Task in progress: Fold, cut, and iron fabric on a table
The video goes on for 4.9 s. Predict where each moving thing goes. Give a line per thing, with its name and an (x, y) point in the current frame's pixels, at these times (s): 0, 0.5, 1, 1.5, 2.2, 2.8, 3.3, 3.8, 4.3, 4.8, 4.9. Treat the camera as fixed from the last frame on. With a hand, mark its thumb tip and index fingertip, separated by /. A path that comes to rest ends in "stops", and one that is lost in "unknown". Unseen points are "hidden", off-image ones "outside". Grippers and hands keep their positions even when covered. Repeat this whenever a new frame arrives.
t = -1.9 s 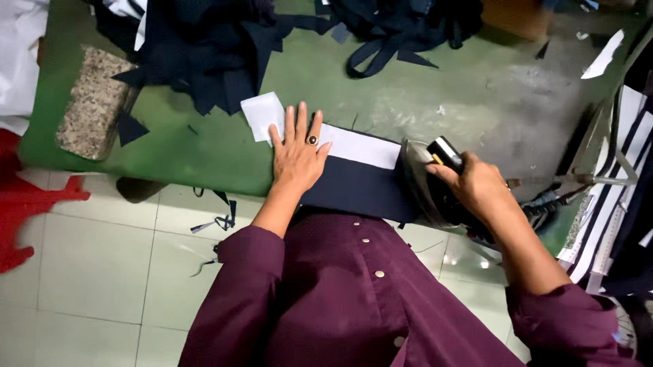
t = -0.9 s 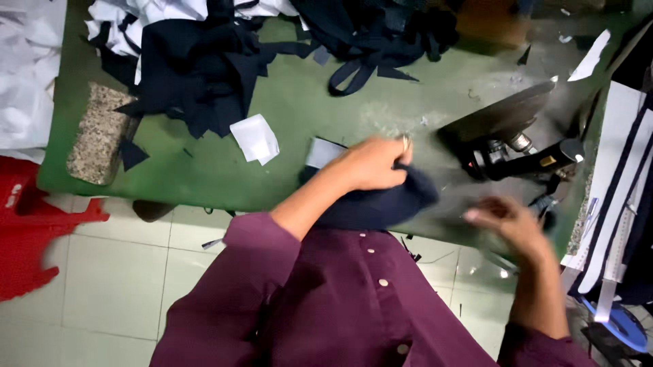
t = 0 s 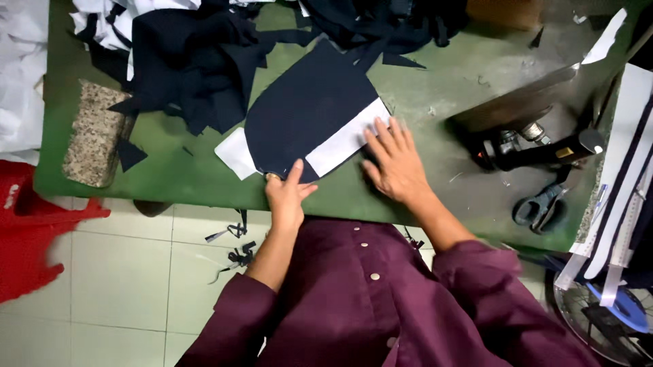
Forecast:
steam iron: (518, 124) (518, 124) (518, 124) (373, 190) (389, 190) (434, 188) (431, 190) (332, 188) (347, 208) (407, 194) (418, 193)
navy fabric pocket piece with white band: (314, 114) (330, 139) (325, 142) stops
left hand: (300, 163)/(291, 167) (304, 185)/(287, 166) (327, 195)/(307, 162) (298, 182)/(281, 154) (292, 184)/(277, 155) (294, 185)/(276, 154) (308, 186)/(289, 154) (272, 188)/(273, 160) (273, 187)/(274, 159) (320, 196)/(301, 161) (320, 196)/(301, 161)
right hand: (367, 164)/(367, 133) (363, 191)/(374, 157) (521, 164)/(556, 157) (363, 201)/(391, 179) (378, 193)/(404, 181) (424, 179)/(452, 181) (418, 181)/(448, 177) (313, 214)/(344, 192) (336, 239)/(356, 208) (390, 193)/(420, 184) (402, 192)/(431, 185)

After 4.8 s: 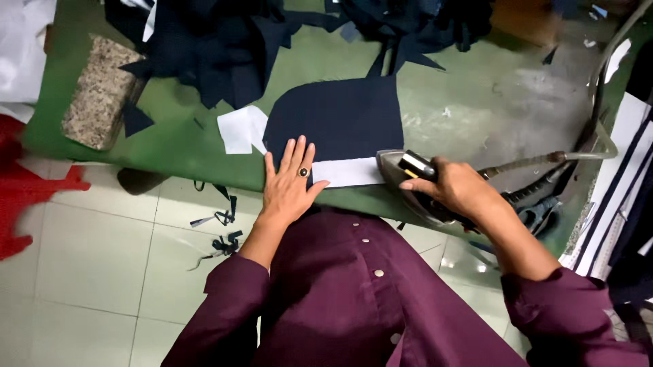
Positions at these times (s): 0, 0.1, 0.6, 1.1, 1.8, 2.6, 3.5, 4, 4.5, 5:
steam iron: (418, 187) (429, 187) (522, 130) (533, 127) stops
navy fabric pocket piece with white band: (337, 131) (337, 131) (337, 128) (342, 168) (346, 166) (343, 171) stops
white interfacing strip: (243, 131) (243, 131) (243, 131) (243, 131) (260, 129) (384, 172) (375, 141) stops
left hand: (329, 182)/(313, 144) (329, 182)/(314, 145) (345, 182)/(337, 143) (346, 207)/(345, 170) (249, 124)/(237, 123) (360, 163)/(366, 133) (328, 129)/(339, 132) (345, 146)/(355, 127) (349, 147)/(335, 118) (336, 123)/(334, 116)
right hand: (403, 183)/(430, 179) (414, 184)/(440, 181) (530, 146)/(547, 144) (541, 144)/(552, 149) (370, 185)/(389, 151) (407, 182)/(410, 179) (405, 153)/(407, 149) (411, 149)/(425, 143) stops

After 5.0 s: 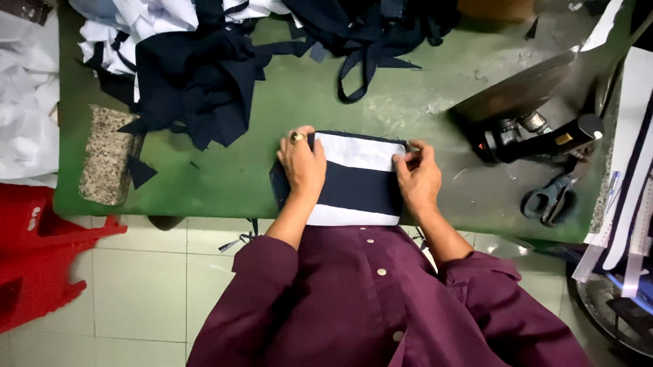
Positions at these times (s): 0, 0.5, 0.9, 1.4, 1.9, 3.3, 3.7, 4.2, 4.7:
steam iron: (520, 114) (520, 114) (520, 114) (448, 144) (372, 164) (320, 150) (297, 137) (344, 151) (353, 177)
white interfacing strip: (359, 152) (359, 153) (347, 147) stops
left hand: (319, 144)/(316, 137) (354, 182)/(339, 145) (359, 189)/(347, 151) (347, 180)/(327, 144) (342, 178)/(318, 143) (408, 223)/(414, 201) (414, 219)/(403, 172) (323, 198)/(321, 187) (312, 160)/(310, 127)
right hand: (396, 158)/(411, 145) (396, 156)/(411, 144) (494, 159)/(534, 155) (435, 142)/(456, 127) (348, 155)/(379, 150) (290, 146)/(320, 131) (255, 135)/(291, 120) (312, 153)/(350, 135) (331, 178)/(357, 165)

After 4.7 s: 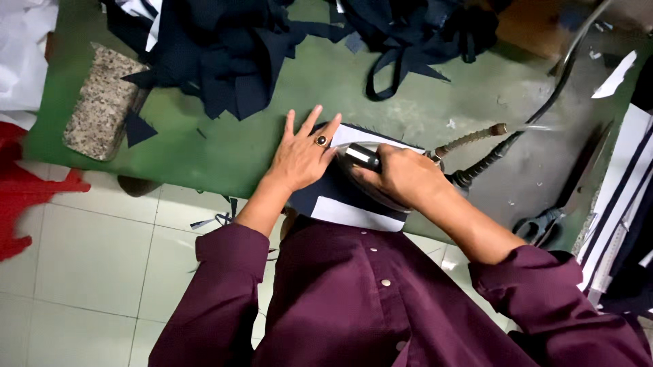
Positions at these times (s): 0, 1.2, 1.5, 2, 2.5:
steam iron: (373, 175) (361, 163) (369, 158) (417, 162) (474, 172)
left hand: (336, 150)/(340, 116) (316, 162)/(301, 129) stops
right hand: (359, 172)/(383, 164) (342, 155)/(368, 149) (351, 144)/(378, 140) (404, 145)/(430, 147) (469, 166)/(491, 152)

